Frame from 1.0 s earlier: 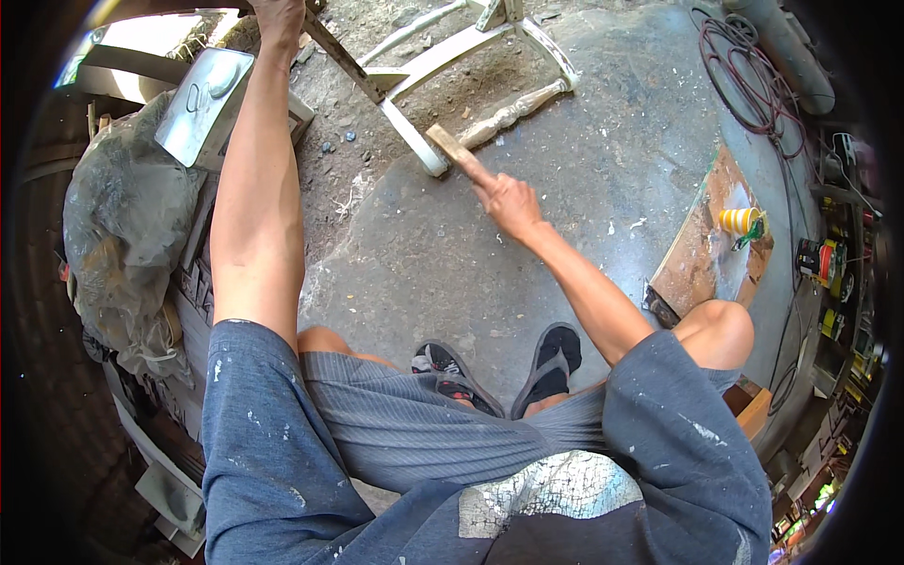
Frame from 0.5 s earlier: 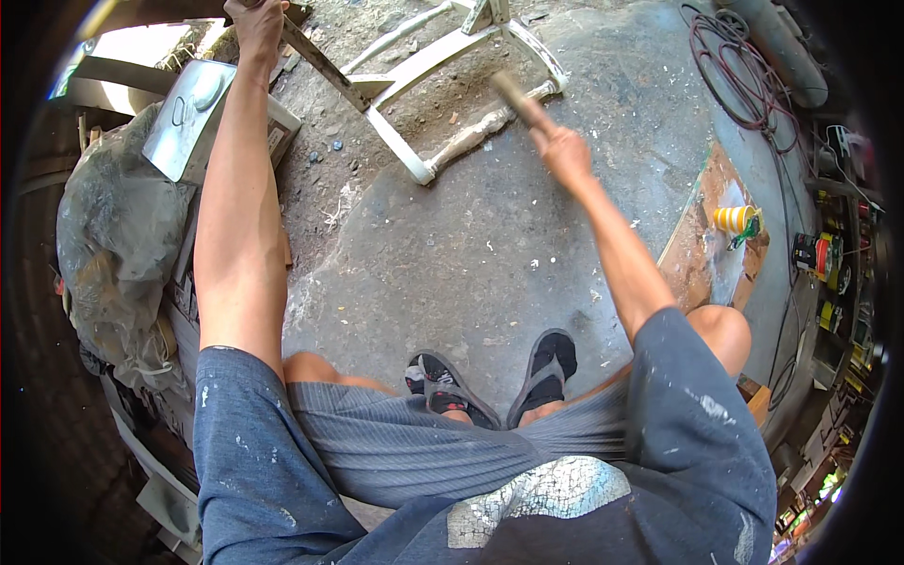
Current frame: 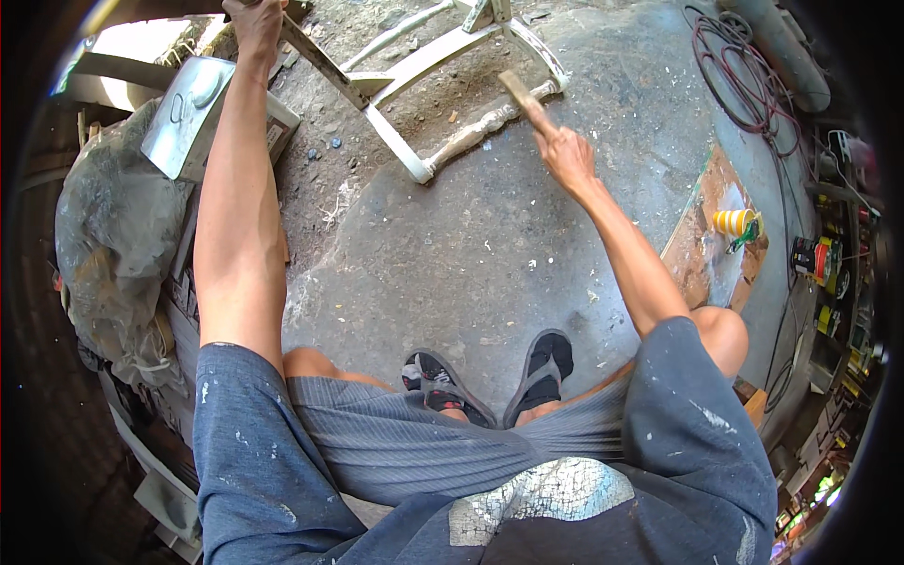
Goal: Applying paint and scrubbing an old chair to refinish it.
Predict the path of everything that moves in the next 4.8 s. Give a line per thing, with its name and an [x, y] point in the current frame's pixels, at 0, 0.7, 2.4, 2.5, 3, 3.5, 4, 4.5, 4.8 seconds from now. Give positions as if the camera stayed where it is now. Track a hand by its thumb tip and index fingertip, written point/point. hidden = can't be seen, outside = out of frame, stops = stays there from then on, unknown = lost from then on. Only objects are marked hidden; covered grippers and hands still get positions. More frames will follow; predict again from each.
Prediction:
wooden-handled wire brush: [530, 106] [516, 84] [525, 279] stops
black paint scraper: hidden hidden hidden hidden [622, 216] [505, 99] [520, 96] [526, 132] [503, 100]
old white wooden chair: [428, 59] [407, 65] [427, 60] [419, 60] [425, 56] [424, 60] [415, 63] stops
left hand: outside/[268, 1] outside outside outside outside outside stops
right hand: [541, 133]/[531, 95] [517, 119]/[508, 87] [677, 291]/[671, 288] [659, 304]/[658, 298] [632, 239]/[627, 223] [509, 102]/[520, 93] [532, 108]/[538, 101] [535, 124]/[537, 117] [513, 102]/[523, 94]

